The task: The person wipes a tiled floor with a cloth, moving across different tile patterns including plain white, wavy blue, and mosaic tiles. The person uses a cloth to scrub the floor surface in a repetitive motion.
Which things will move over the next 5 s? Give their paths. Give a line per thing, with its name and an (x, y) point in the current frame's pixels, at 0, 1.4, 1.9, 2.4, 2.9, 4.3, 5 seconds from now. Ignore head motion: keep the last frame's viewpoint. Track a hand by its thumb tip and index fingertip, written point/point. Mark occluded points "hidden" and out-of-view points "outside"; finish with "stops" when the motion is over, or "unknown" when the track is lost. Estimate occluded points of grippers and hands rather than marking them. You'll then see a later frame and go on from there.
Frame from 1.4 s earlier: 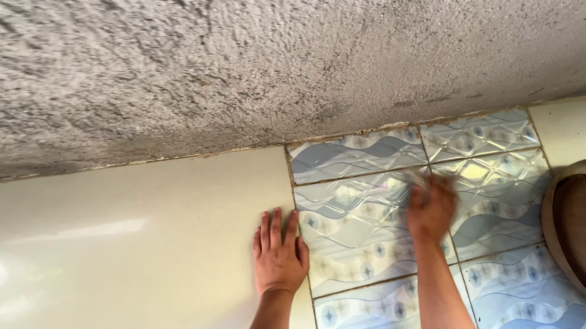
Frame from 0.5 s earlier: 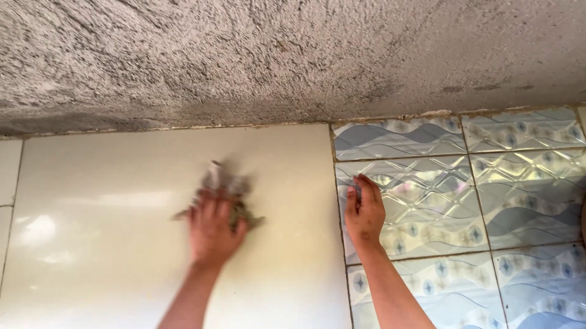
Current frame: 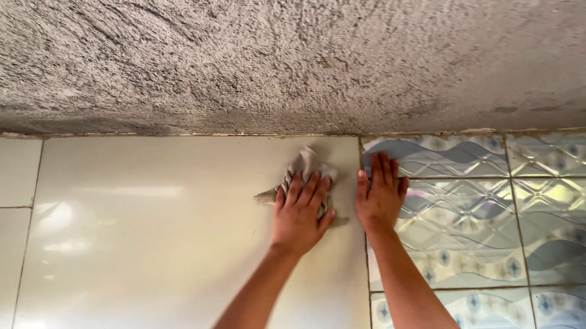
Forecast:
gray cleaning cloth: (304, 184) (226, 184) (237, 244) (315, 190) (293, 167) (213, 282) (297, 289)
left hand: (334, 212)/(326, 176) (258, 182)/(226, 160) (265, 272)/(254, 226) (348, 224)/(342, 189) (310, 184)/(297, 159) (179, 281)/(182, 278) (328, 323)/(321, 278)
right hand: (361, 172)/(375, 155) (354, 224)/(381, 195) (328, 248)/(376, 195) (329, 249)/(378, 194) (330, 250)/(379, 193) (373, 299)/(395, 251) outside/(379, 287)

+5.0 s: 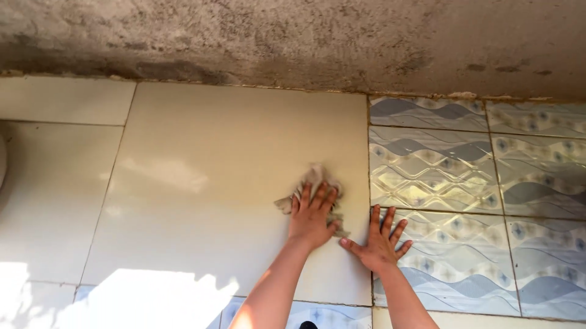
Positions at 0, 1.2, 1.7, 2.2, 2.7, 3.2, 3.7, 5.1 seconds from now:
gray cleaning cloth: (313, 196) (271, 199) (264, 188) (304, 189) (325, 178) (318, 155) (355, 127) (311, 196)
left hand: (336, 223)/(332, 189) (289, 223)/(287, 194) (290, 201)/(277, 178) (285, 222)/(260, 191) (285, 258)/(265, 193) (284, 256)/(265, 191) (285, 255)/(265, 189) (282, 256)/(267, 185)
right hand: (339, 242)/(379, 206) (341, 250)/(380, 207) (336, 236)/(368, 197) (280, 217)/(279, 187) (313, 202)/(311, 177) (311, 176)/(312, 149) (337, 137)/(348, 114) (299, 220)/(292, 202)

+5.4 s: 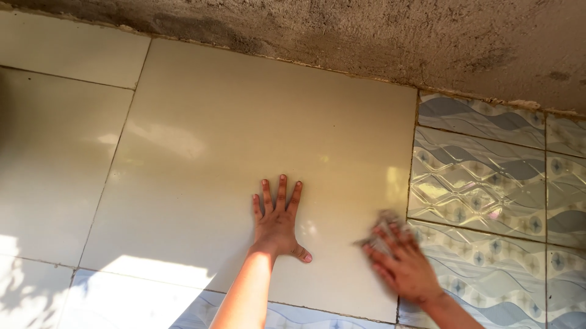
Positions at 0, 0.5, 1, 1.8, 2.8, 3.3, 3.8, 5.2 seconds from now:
gray cleaning cloth: (386, 234) (340, 258) (306, 244) (194, 245) (145, 224) (289, 255) (154, 265) (312, 256)
left hand: (307, 264)/(297, 182) (308, 261)/(287, 196) (291, 283)/(268, 243) (223, 271)/(219, 245) (182, 213)/(161, 198) (311, 279)/(312, 254) (192, 254)/(172, 239) (325, 294)/(334, 264)
right hand: (375, 265)/(366, 244) (325, 295)/(319, 274) (292, 281)/(280, 263) (319, 289)/(342, 248) (314, 305)/(342, 248) (314, 306)/(343, 247) (322, 303)/(344, 246) (341, 302)/(378, 239)

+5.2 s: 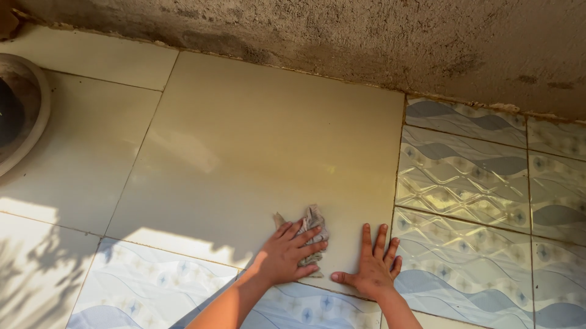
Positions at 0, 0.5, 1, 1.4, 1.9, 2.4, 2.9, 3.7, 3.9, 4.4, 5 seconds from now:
gray cleaning cloth: (306, 235) (265, 144) (281, 185) (314, 133) (319, 111) (328, 105) (359, 113) (401, 138) (397, 127) (374, 114) (407, 131)
left hand: (316, 269)/(325, 243) (291, 154)/(283, 135) (306, 209)/(299, 176) (337, 150)/(329, 129) (344, 127)/(333, 103) (350, 129)/(348, 104) (373, 142)/(379, 118) (404, 166)/(419, 149) (411, 152)/(416, 134) (398, 137)/(396, 117) (423, 153)/(425, 130)
right hand: (331, 279)/(367, 224) (375, 195)/(379, 202) (374, 190)/(379, 198) (375, 191)/(380, 200) (375, 191)/(379, 201) (378, 192)/(381, 201) (390, 187)/(399, 182) (387, 183)/(409, 180) (390, 186)/(407, 179) stops

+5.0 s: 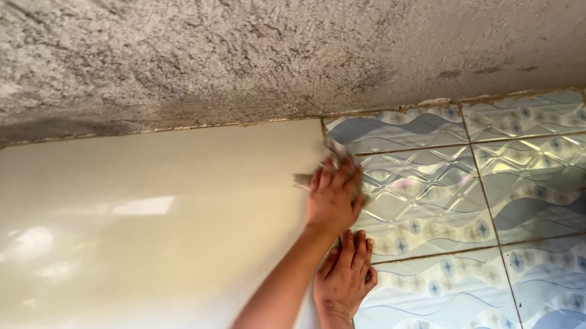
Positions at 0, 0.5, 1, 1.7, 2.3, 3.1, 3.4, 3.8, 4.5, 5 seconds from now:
gray cleaning cloth: (335, 171) (205, 167) (254, 161) (271, 212) (199, 226) (179, 289) (329, 275) (356, 284) (373, 225) (342, 225)
left hand: (361, 195)/(356, 165) (243, 154)/(207, 144) (281, 180)/(276, 156) (298, 241)/(292, 207) (225, 224)/(201, 207) (215, 283)/(187, 265) (345, 286)/(336, 256) (342, 293)/(320, 252) (360, 301)/(343, 253) (350, 285)/(327, 245)
right hand: (336, 250)/(349, 231) (336, 250)/(351, 231) (337, 250)/(351, 231) (336, 250)/(350, 231) (338, 250)/(348, 231) (362, 296)/(365, 274) (348, 299)/(360, 267) (335, 323)/(336, 283) (364, 248)/(360, 212) (343, 251)/(330, 224)

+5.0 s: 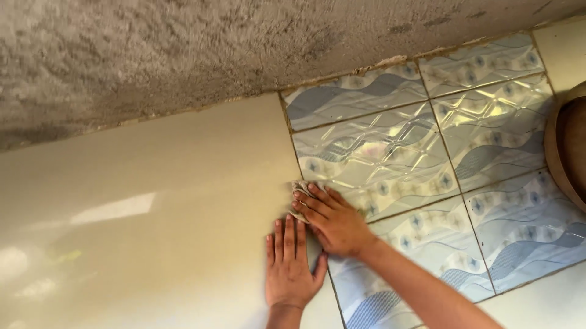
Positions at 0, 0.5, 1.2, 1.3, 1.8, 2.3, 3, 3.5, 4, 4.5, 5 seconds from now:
gray cleaning cloth: (309, 199) (317, 186) (377, 223) (426, 200) (406, 211) (396, 225) (482, 237) (491, 301) outside outside outside
left hand: (324, 255)/(297, 221) (329, 261)/(304, 221) (327, 260)/(321, 227) (326, 260)/(320, 227) (326, 261)/(319, 227) (326, 261)/(319, 227) (326, 260)/(318, 222) (326, 259)/(316, 223) (381, 324)/(376, 280) outside outside
right hand: (313, 224)/(297, 201) (309, 207)/(299, 183) (360, 253)/(357, 224) (403, 218)/(410, 194) (376, 233)/(390, 195) (370, 242)/(370, 230) (451, 246)/(470, 230) (466, 309)/(480, 286) outside outside outside

